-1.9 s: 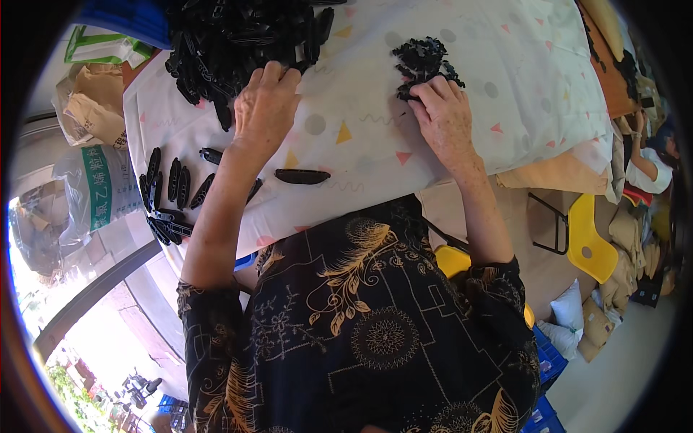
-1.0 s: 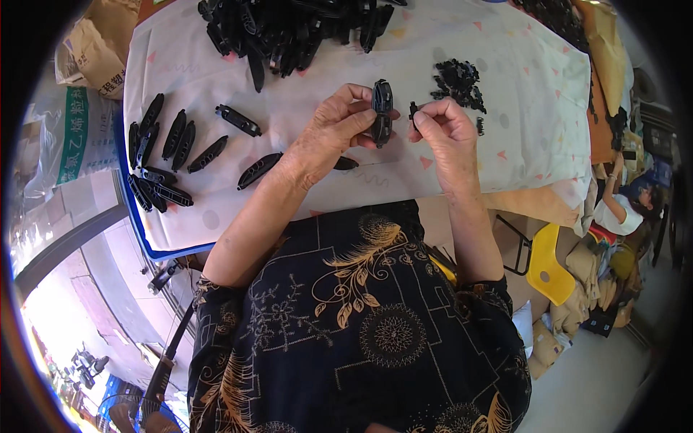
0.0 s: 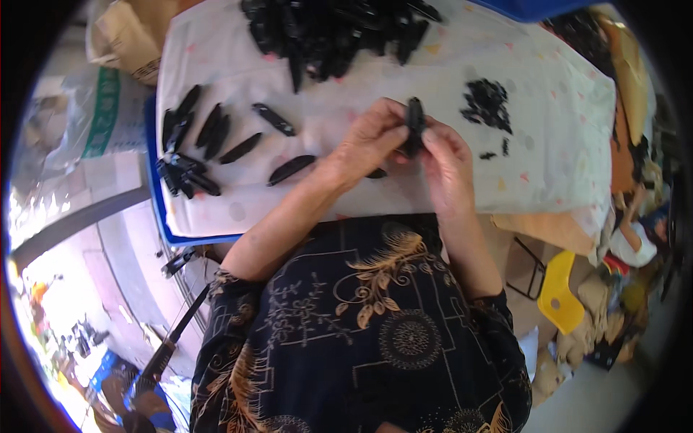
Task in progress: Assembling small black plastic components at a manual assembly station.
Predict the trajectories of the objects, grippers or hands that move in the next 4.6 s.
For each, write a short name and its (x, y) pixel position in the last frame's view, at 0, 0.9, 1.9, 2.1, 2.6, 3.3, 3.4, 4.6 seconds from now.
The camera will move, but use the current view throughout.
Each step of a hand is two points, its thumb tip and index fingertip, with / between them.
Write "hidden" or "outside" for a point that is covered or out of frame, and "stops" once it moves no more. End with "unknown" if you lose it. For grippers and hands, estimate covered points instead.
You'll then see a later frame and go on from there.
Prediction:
black oblong plastic housing: (414, 127) (409, 134) (279, 164) stops
black oblong plastic housing: hidden hidden hidden (287, 67) (358, 107) (382, 119) (385, 119) (411, 138)
small black plastic insert: (488, 156) (488, 156) (483, 142) (450, 125) (424, 117) hidden hidden hidden
left hand: (406, 127)/(410, 119) (409, 155)/(410, 107) (301, 72)/(279, 69) (298, 78)/(280, 70) (348, 101)/(351, 98) (371, 116)/(374, 111) (374, 118)/(376, 114) (403, 164)/(408, 115)
right hand: (431, 135)/(428, 133) (408, 141)/(406, 121) (481, 147)/(486, 141) (459, 132)/(458, 122) (431, 126)/(428, 125) (400, 125)/(398, 125) (405, 127)/(400, 125) (403, 149)/(401, 134)

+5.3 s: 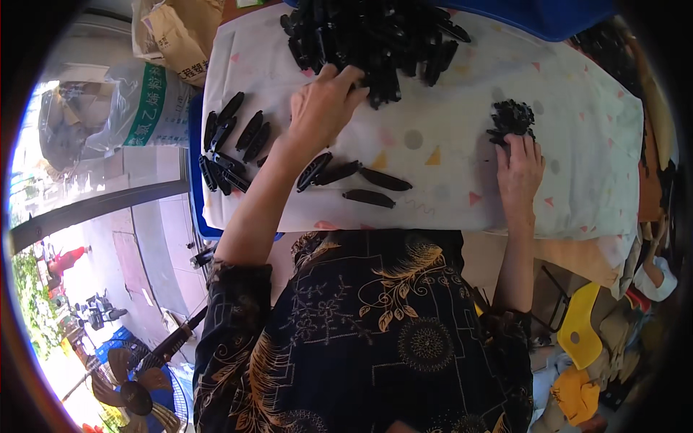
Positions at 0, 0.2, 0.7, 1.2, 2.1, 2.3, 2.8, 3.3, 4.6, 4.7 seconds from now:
black oblong plastic housing: hidden hidden (376, 113) (405, 137) (415, 137) (413, 137) (415, 142) (418, 153) (332, 164) (332, 164)
black oblong plastic housing: hidden hidden hidden hidden hidden hidden hidden hidden (367, 89) (392, 104)
small black plastic insert: hidden hidden (483, 136) (425, 140) hidden hidden hidden hidden hidden hidden
small black plastic insert: hidden hidden hidden hidden hidden hidden hidden hidden (466, 139) (448, 134)
left hand: (371, 97)/(363, 79) (374, 89)/(362, 75) (375, 110)/(373, 85) (394, 130)/(406, 113) (407, 143)/(407, 112) (407, 145)/(407, 114) (420, 169)/(413, 120) (418, 178)/(424, 131) (357, 106)/(349, 92) (392, 120)/(383, 103)
right hand: (504, 150)/(510, 141) (511, 151)/(516, 145) (493, 141)/(491, 132) (433, 145)/(430, 140) (435, 143)/(430, 136) (432, 142)/(425, 134) (430, 148)/(431, 133) (419, 163)/(417, 148) (472, 146)/(471, 141) (447, 140)/(447, 137)

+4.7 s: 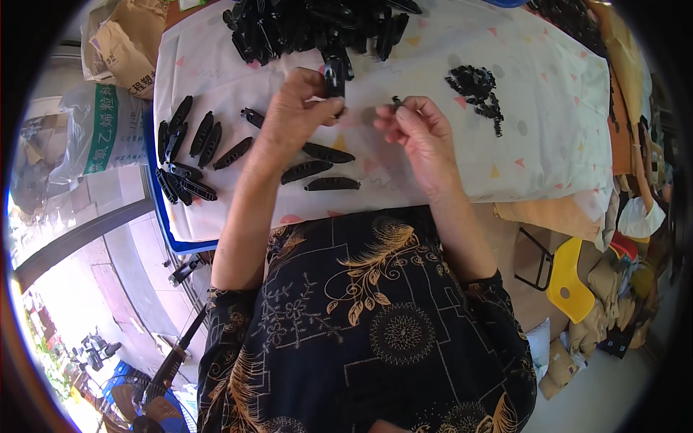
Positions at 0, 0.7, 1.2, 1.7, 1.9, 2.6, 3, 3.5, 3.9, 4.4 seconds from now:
black oblong plastic housing: (335, 84) (364, 102) (370, 106) (387, 128) (384, 137) (403, 113) (399, 125) (343, 159) (312, 133) (312, 133)
small black plastic insert: (397, 105) (388, 110) (381, 113) hidden hidden hidden hidden hidden hidden hidden
small black plastic insert: hidden hidden hidden hidden hidden hidden hidden (495, 123) (487, 116) (444, 114)
left hand: (335, 101)/(324, 86) (372, 124)/(356, 92) (370, 131)/(356, 92) (380, 150)/(379, 110) (380, 156)/(381, 116) (392, 140)/(385, 90) (383, 150)/(389, 106) (345, 166)/(345, 154) (311, 76)/(331, 65) (320, 77)/(324, 61)
right hand: (398, 112)/(397, 109) (376, 115)/(373, 107) (388, 116)/(386, 115) (399, 145)/(399, 137) (396, 146)/(394, 139) (390, 126)/(387, 101) (384, 139)/(381, 121) (496, 130)/(504, 125) (491, 117)/(492, 112) (452, 119)/(447, 116)

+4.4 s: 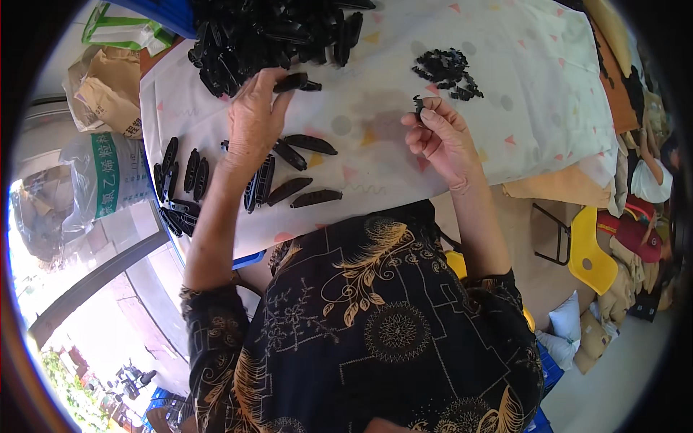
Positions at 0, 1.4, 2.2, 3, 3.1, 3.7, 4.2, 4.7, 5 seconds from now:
black oblong plastic housing: (288, 83) (358, 160) (367, 126) (363, 160) stops
black oblong plastic housing: (307, 86) (307, 86) (307, 86) (307, 86) (305, 86) (373, 119) (384, 141) (392, 178) (393, 183)
small black plastic insert: hidden hidden hidden (462, 95) (462, 96) (445, 117) (412, 132) hidden hidden
left hand: (290, 95)/(290, 79) (360, 146)/(370, 138) (378, 158)/(363, 109) (329, 114)/(339, 94) (307, 99)/(318, 80) (367, 108)/(373, 107) (375, 130)/(392, 125) (387, 154)/(407, 158) (391, 169)/(412, 162)
right hand: (427, 111)/(422, 108) (381, 150)/(379, 145) (368, 143)/(360, 120) (466, 102)/(467, 94) (467, 102)/(468, 95) (455, 127)/(458, 127) (428, 143)/(428, 139) (410, 158)/(405, 155) (409, 164)/(404, 161)

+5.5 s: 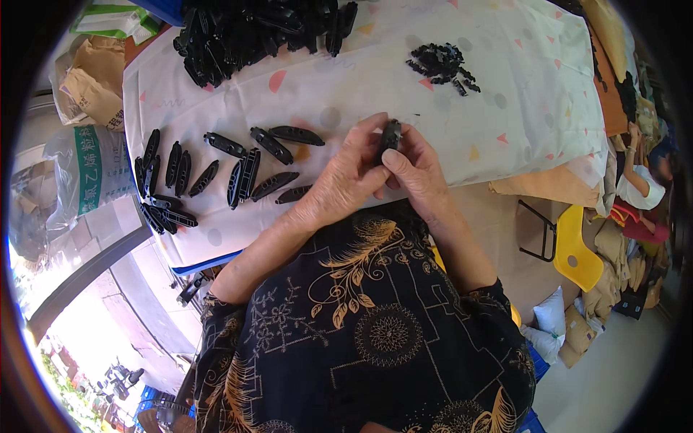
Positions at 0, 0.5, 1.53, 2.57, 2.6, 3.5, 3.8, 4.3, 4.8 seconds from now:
black oblong plastic housing: (390, 141) (393, 144) (351, 184) stops
black oblong plastic housing: hidden hidden (368, 68) (379, 139) (378, 141) (385, 132) (378, 127) (394, 135) (398, 142)
small black plastic insert: hidden hidden (462, 81) (410, 123) (408, 123) hidden hidden hidden hidden
left hand: (389, 169)/(386, 119) (390, 170)/(392, 122) (365, 81)/(363, 63) (375, 122)/(396, 116) (376, 123)/(397, 118) (382, 133)/(392, 106) (378, 130)/(383, 103) (389, 162)/(389, 109) (387, 170)/(400, 122)
right hand: (392, 148)/(386, 128) (386, 153)/(380, 142) (464, 86)/(467, 77) (423, 130)/(424, 126) (422, 130)/(423, 126) (410, 141)/(411, 138) (401, 142)/(402, 139) (392, 150)/(389, 124) (406, 148)/(405, 129)

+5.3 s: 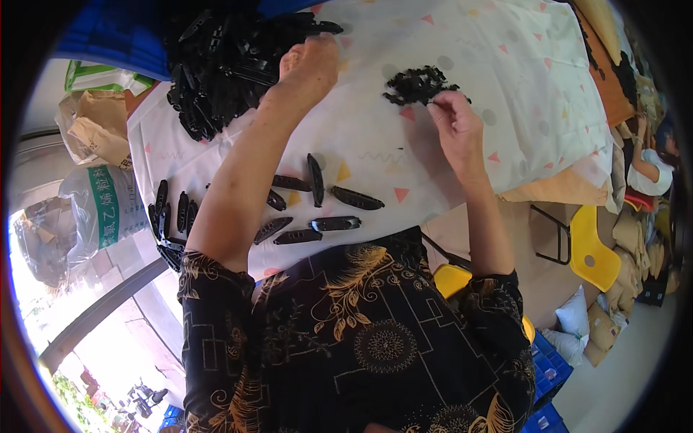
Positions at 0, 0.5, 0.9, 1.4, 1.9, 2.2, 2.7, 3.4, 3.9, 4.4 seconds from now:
black oblong plastic housing: (324, 52) (357, 81) (377, 129) (372, 151) (369, 163) (368, 145) (372, 144) (360, 198) stops
black oblong plastic housing: hidden hidden hidden hidden hidden hidden (324, 27) (324, 27) (355, 36) (373, 135)
small black plastic insert: (432, 102) (433, 115) (409, 119) hidden hidden hidden hidden hidden hidden hidden
small black plastic insert: hidden hidden hidden hidden hidden hidden hidden hidden (426, 102) (394, 116)
left hand: (327, 63)/(321, 47) (348, 95)/(343, 78) (381, 147)/(374, 125) (375, 169)/(373, 136) (377, 174)/(376, 143) (371, 162)/(371, 135) (376, 168)/(371, 119) (380, 125)/(383, 107) (358, 53)/(348, 41) (381, 141)/(371, 108)
right hand: (432, 105)/(435, 100) (442, 120)/(441, 108) (411, 129)/(411, 118) (392, 155)/(393, 150) (390, 166)/(390, 162) (381, 149)/(378, 121) (370, 157)/(364, 143) (422, 109)/(423, 97) (429, 107)/(429, 106) (397, 121)/(399, 118)

